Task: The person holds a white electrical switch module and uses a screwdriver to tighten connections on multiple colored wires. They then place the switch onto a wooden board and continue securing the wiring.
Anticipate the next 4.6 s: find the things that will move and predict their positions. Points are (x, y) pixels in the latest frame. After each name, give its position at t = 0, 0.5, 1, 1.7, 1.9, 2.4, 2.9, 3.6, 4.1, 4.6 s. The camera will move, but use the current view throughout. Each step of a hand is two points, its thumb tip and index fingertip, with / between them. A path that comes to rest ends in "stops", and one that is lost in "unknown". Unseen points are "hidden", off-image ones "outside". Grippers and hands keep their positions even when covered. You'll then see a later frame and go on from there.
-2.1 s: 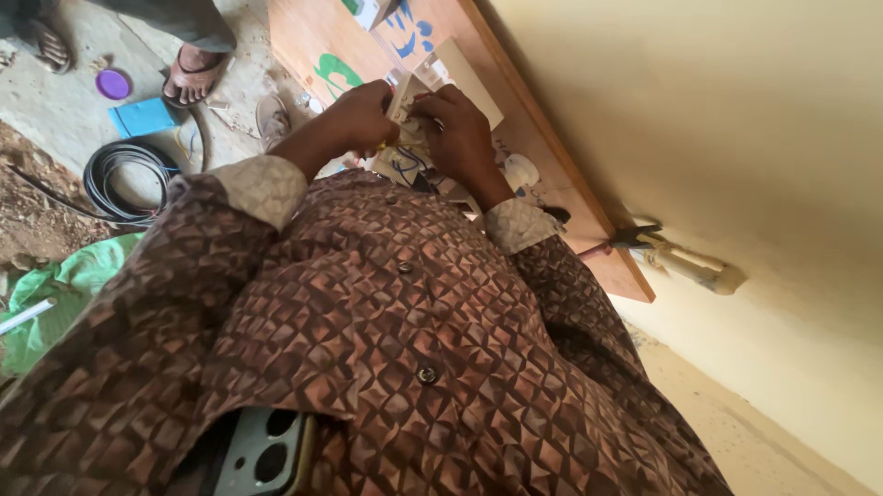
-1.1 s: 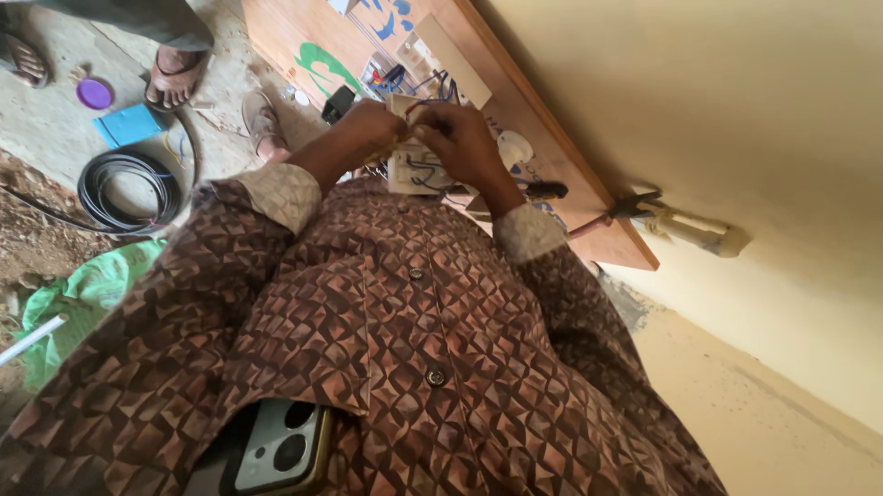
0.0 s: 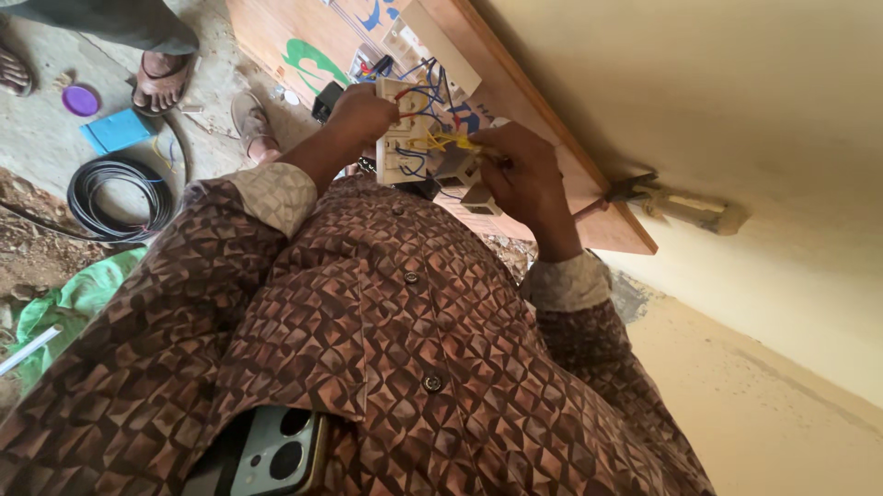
yellow screwdriver: (466, 143) (442, 130) (441, 130) (440, 133) (439, 132) (430, 129) (434, 129) (431, 131) (432, 147) (424, 138)
left hand: (399, 114)/(398, 104) (396, 115)/(396, 106) (397, 115)/(396, 105) (398, 114)/(395, 107) (398, 115)/(396, 108) (400, 119)/(395, 115) (401, 121)/(393, 111) stops
right hand: (480, 157)/(478, 135) (449, 142)/(449, 121) (446, 141)/(450, 122) (446, 144)/(449, 124) (446, 143)/(449, 124) (432, 137)/(454, 127) (435, 137)/(448, 109) (432, 140)/(442, 116) (444, 157)/(446, 138) (437, 148)/(438, 136)

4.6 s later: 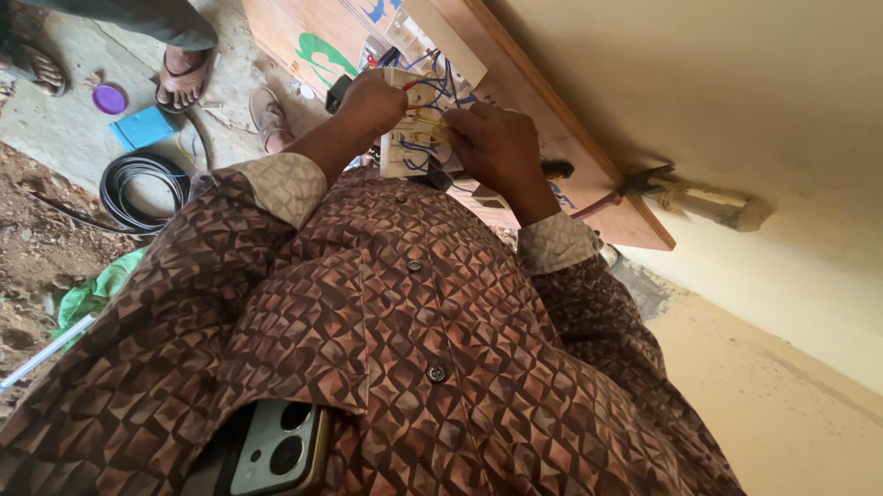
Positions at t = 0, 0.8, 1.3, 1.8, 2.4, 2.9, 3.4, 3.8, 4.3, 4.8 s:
white switch module with colored wires: (407, 125) (410, 126) (410, 126) (413, 126) (403, 130) (392, 126) (379, 121) (380, 121) (387, 126) (378, 98)
yellow screwdriver: (436, 124) (437, 119) (438, 120) (435, 115) (423, 129) (411, 134) (399, 123) (405, 124) (509, 145) (452, 147)
left hand: (401, 106)/(400, 97) (406, 98)/(404, 89) (408, 98)/(406, 88) (414, 101)/(409, 95) (403, 99)/(393, 88) (381, 104)/(376, 84) (371, 101)/(369, 79) (364, 100)/(364, 82) (378, 102)/(378, 94) (375, 76)/(401, 85)
right hand: (449, 134)/(450, 121) (449, 136)/(449, 118) (451, 133)/(450, 116) (453, 134)/(447, 118) (439, 151)/(442, 131) (415, 148)/(418, 142) (404, 156)/(403, 140) (403, 133)/(396, 127) (516, 123)/(508, 119) (429, 147)/(435, 131)

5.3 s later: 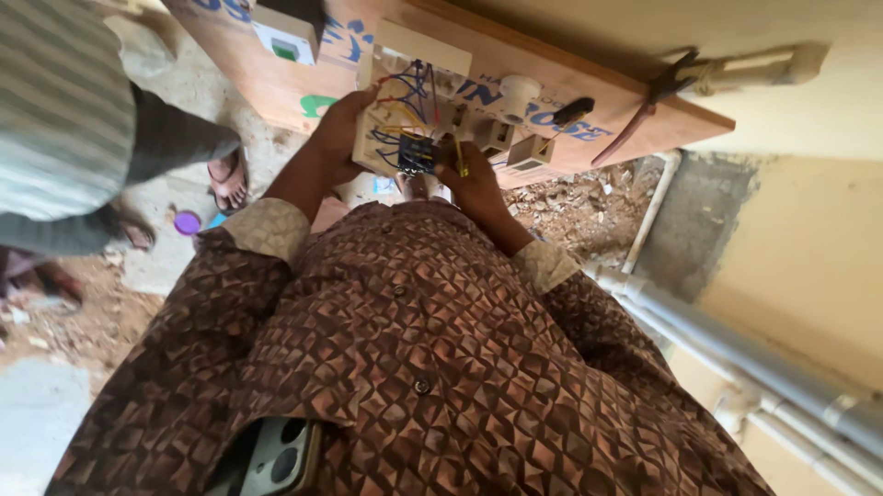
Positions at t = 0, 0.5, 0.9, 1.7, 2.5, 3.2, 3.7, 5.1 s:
white switch module with colored wires: (385, 125) (419, 86) (374, 76) (346, 77) (350, 72) (339, 66) (353, 66) (392, 123)
yellow screwdriver: (461, 158) (474, 108) (407, 60) (381, 66) (385, 69) (391, 64) outside (468, 112)
left hand: (373, 88)/(402, 85) (424, 37)/(441, 34) (356, 14)/(389, 42) (328, 16)/(371, 41) (333, 13)/(368, 23) (347, 24)/(344, 0) (379, 82)/(360, 38) (327, 125)/(336, 100)
right hand: (436, 166)/(444, 151) (474, 127)/(475, 88) (421, 75)/(414, 55) (391, 82)/(387, 64) (394, 83)/(392, 59) (391, 78)/(387, 64) outside (446, 92)/(432, 92)

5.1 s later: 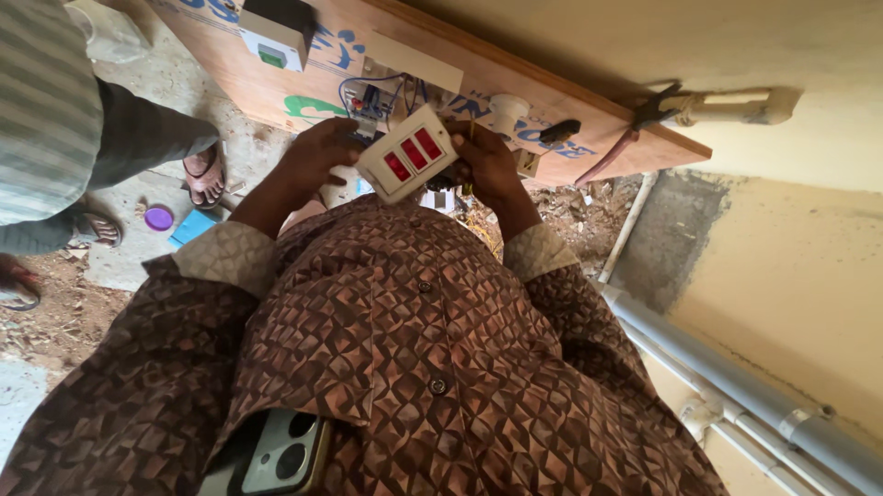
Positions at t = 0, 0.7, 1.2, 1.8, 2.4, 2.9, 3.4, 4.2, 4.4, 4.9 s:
white switch module with colored wires: (407, 154) (425, 138) (442, 125) (450, 122) (386, 169) (361, 149) (378, 143) (383, 141) (385, 142) (383, 133)
yellow screwdriver: (470, 149) (495, 136) (501, 165) (505, 155) (455, 165) (409, 175) (444, 151) (430, 140) (427, 137) (418, 130)
left hand: (353, 154)/(359, 131) (394, 114)/(400, 104) (405, 109)/(407, 104) (414, 114)/(416, 106) (380, 167)/(375, 140) (351, 155)/(363, 110) (362, 149)/(378, 108) (370, 137)/(381, 113) (373, 140)/(381, 109) (371, 139)/(383, 103)
right hand: (453, 133)/(441, 131) (481, 121)/(474, 119) (462, 177)/(501, 138) (470, 163)/(506, 126) (407, 235)/(400, 218) (398, 183)/(403, 149) (438, 151)/(441, 148) (406, 189)/(396, 173) (415, 170)/(409, 147) (416, 148)/(397, 80)

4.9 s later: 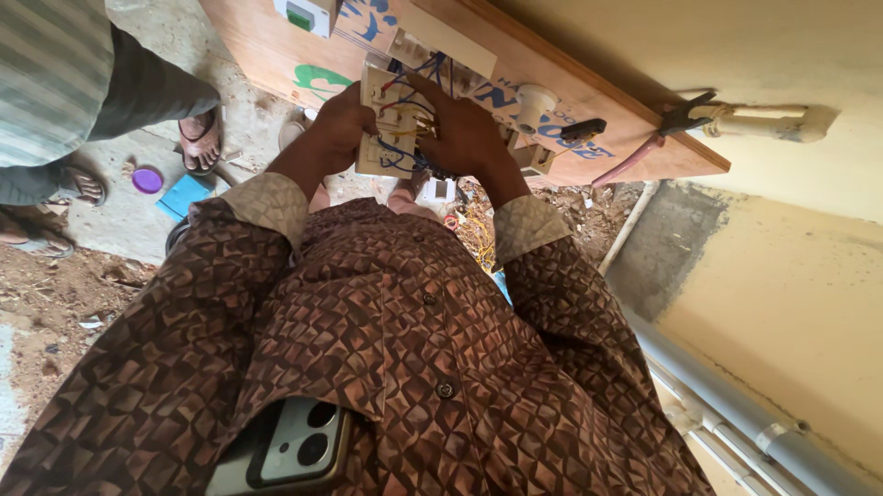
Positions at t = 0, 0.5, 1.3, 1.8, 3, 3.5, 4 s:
yellow screwdriver: (425, 124) (456, 139) (460, 150) (459, 157) (434, 177) (414, 176) (418, 201)
right hand: (421, 142)/(409, 70) (442, 153)/(447, 101) (447, 160)/(452, 127) (437, 153)/(434, 144) (428, 180)/(433, 171) (388, 179)/(396, 157) (410, 195)/(404, 172)

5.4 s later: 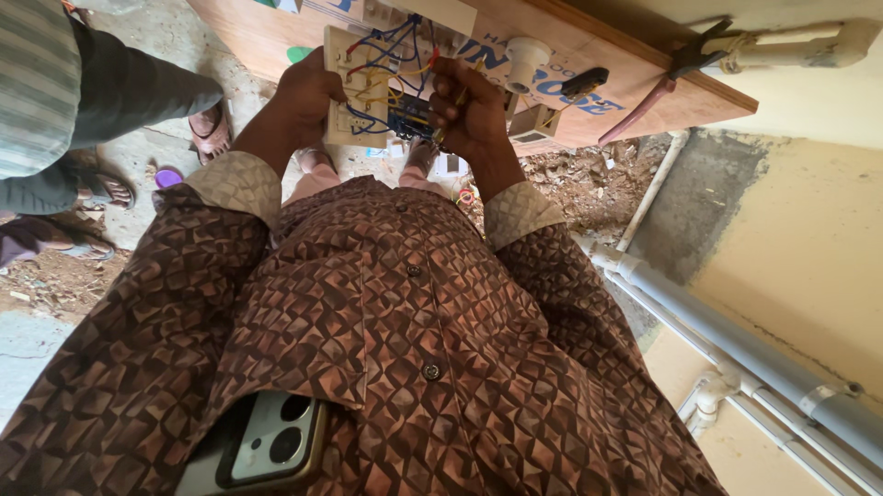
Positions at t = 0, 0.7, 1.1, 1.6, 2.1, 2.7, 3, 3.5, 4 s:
white switch module with colored wires: (357, 90) (351, 83) (393, 103) (433, 142) (469, 146) (443, 75) (427, 59) (418, 78) (426, 65)
left hand: (346, 90)/(360, 51) (337, 78)/(351, 43) (406, 108)/(381, 43) (426, 92)/(428, 83) (463, 53)/(471, 54) (430, 11)/(431, 2) outside (427, 48)/(373, 28) (418, 37)/(377, 20)
right hand: (462, 54)/(434, 58) (407, 101)/(391, 118) (480, 73)/(470, 57) (423, 180)/(457, 146) (492, 188)/(501, 146) (468, 83)/(461, 66) (473, 65)/(456, 53) (459, 57)/(449, 58) (495, 99)/(483, 115)

